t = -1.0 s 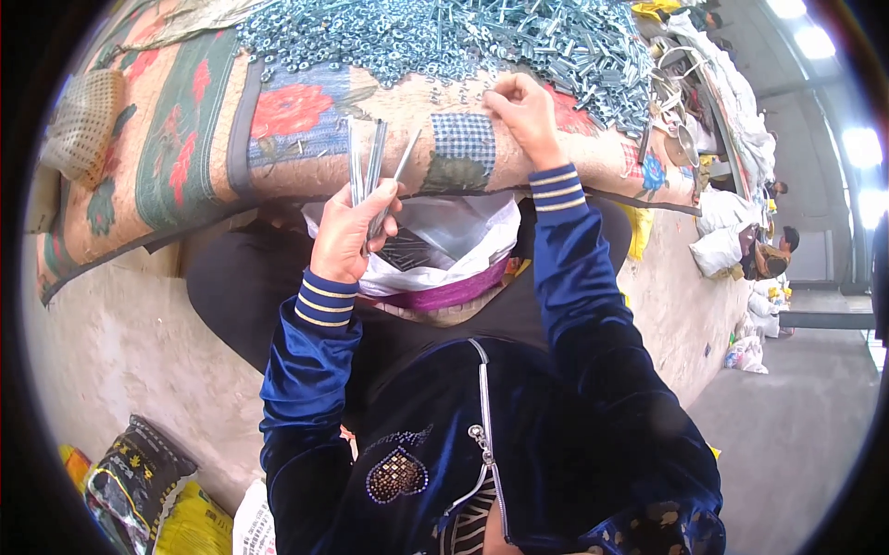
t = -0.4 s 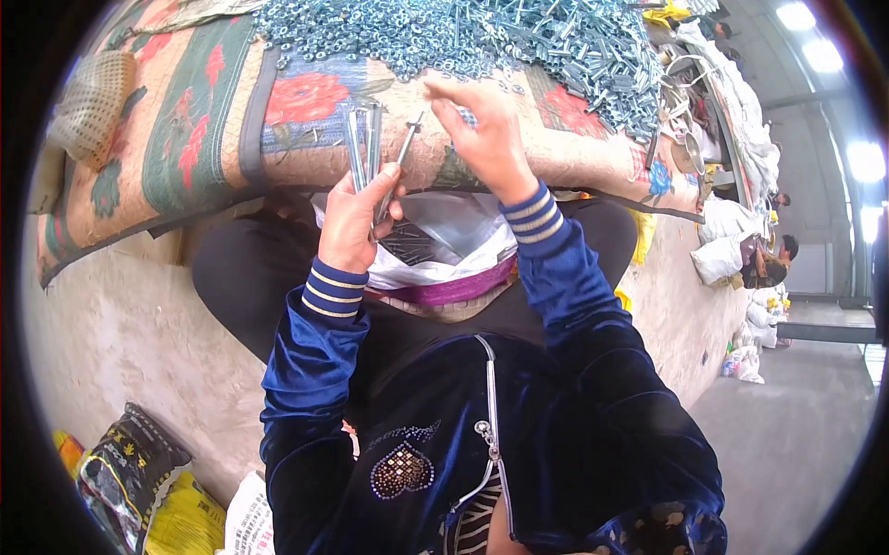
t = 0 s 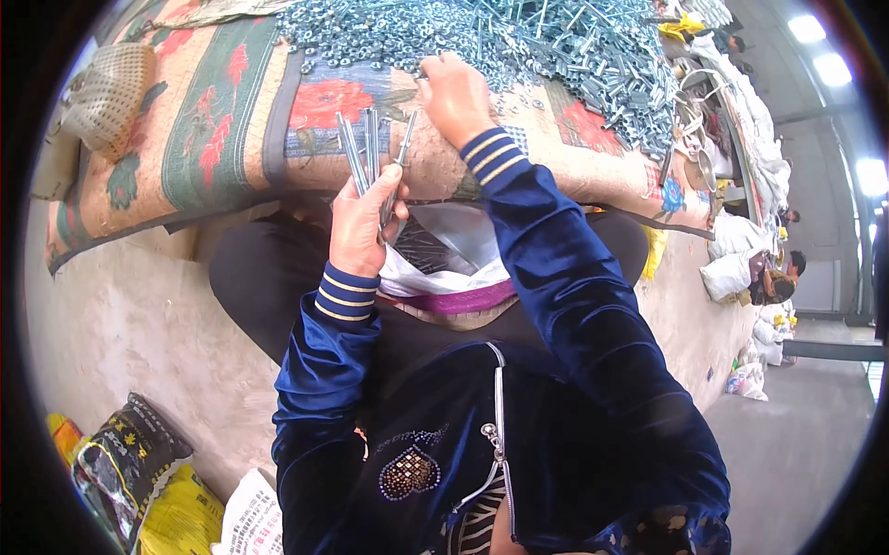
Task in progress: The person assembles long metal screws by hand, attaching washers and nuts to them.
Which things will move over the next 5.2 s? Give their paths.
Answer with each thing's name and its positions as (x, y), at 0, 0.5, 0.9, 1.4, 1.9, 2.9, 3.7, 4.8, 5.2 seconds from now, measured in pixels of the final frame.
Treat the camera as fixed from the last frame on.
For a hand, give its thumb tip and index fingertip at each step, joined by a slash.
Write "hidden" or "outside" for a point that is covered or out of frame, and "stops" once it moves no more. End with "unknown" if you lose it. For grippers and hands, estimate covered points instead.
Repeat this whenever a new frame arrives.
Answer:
bunch of long metal screws: (363, 157) (380, 159) (401, 150) (449, 130) (457, 89) (445, 84) (461, 116) (425, 96) (424, 96)
long metal screw with sleeve: (400, 158) (417, 166) (445, 178) (498, 129) (510, 97) (516, 99) hidden hidden hidden
short metal sleeve: hidden hidden hidden hidden hidden hidden (530, 100) (435, 135) (435, 136)
small metal washer: (397, 164) (416, 169) hidden hidden hidden hidden hidden hidden hidden
small metal nut: (420, 76) (440, 118) (459, 112) (483, 106) (505, 101) hidden hidden hidden hidden
left hand: (396, 170)/(394, 171) (409, 179)/(410, 180) (420, 169)/(426, 173) (473, 144)/(476, 159) (481, 117)/(470, 121) (459, 107)/(461, 117) (476, 131)/(480, 144) (442, 108)/(444, 115) (439, 109)/(444, 117)
right hand: (419, 81)/(426, 72) (454, 115)/(451, 108) (447, 182)/(440, 168) (516, 100)/(500, 97) (511, 88)/(501, 92) (493, 108)/(492, 112) (543, 114)/(534, 98) (537, 108)/(541, 102) (538, 108)/(544, 103)

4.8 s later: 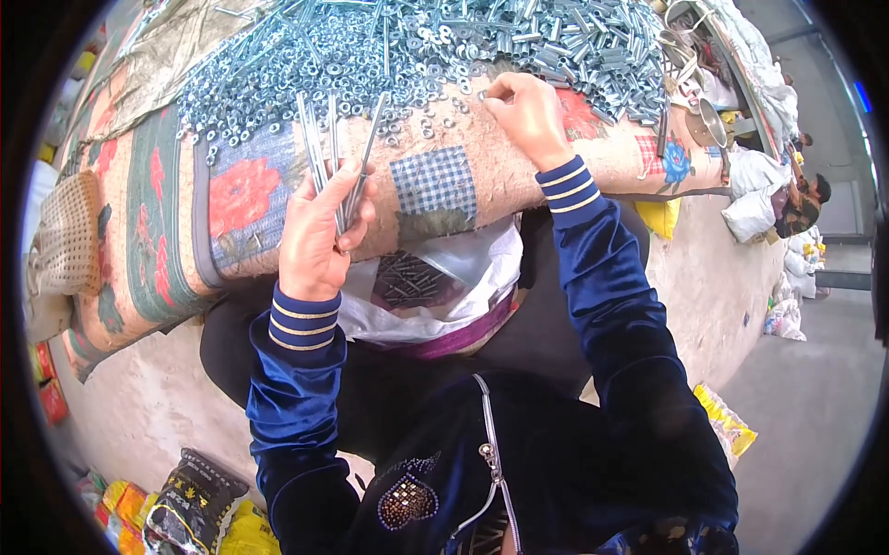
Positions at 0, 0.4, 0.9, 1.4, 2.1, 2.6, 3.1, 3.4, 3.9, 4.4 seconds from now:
bunch of long metal screws: (328, 155) (327, 157) (326, 156) (345, 155) (332, 158) (344, 156) (304, 160) (303, 159) (302, 155) (327, 155)
short metal sleeve: (353, 197) (354, 198) (351, 198) (368, 211) (357, 208) (370, 213) (341, 195) (339, 192) (335, 190) (358, 199)
small metal washer: hidden hidden hidden hidden (434, 118) (414, 111) (351, 128) (345, 156) (339, 152) (373, 166)
small metal nut: hidden hidden hidden hidden hidden hidden hidden hidden (383, 111) (399, 103)
left hand: (350, 165)/(360, 167) (347, 167)/(360, 169) (349, 167)/(357, 168) (376, 179)/(381, 178) (365, 177)/(364, 175) (384, 182)/(384, 180) (338, 165)/(339, 165) (336, 167)/(337, 164) (333, 161)/(334, 161) (361, 171)/(365, 170)
right hand: (488, 104)/(492, 94) (490, 103)/(496, 93) (467, 114)/(468, 106) (459, 101)/(455, 90) (446, 119)/(450, 114) (425, 115)/(414, 104) (405, 101)/(406, 95) (424, 101)/(424, 96) (387, 117)/(391, 107) (410, 102)/(402, 89)

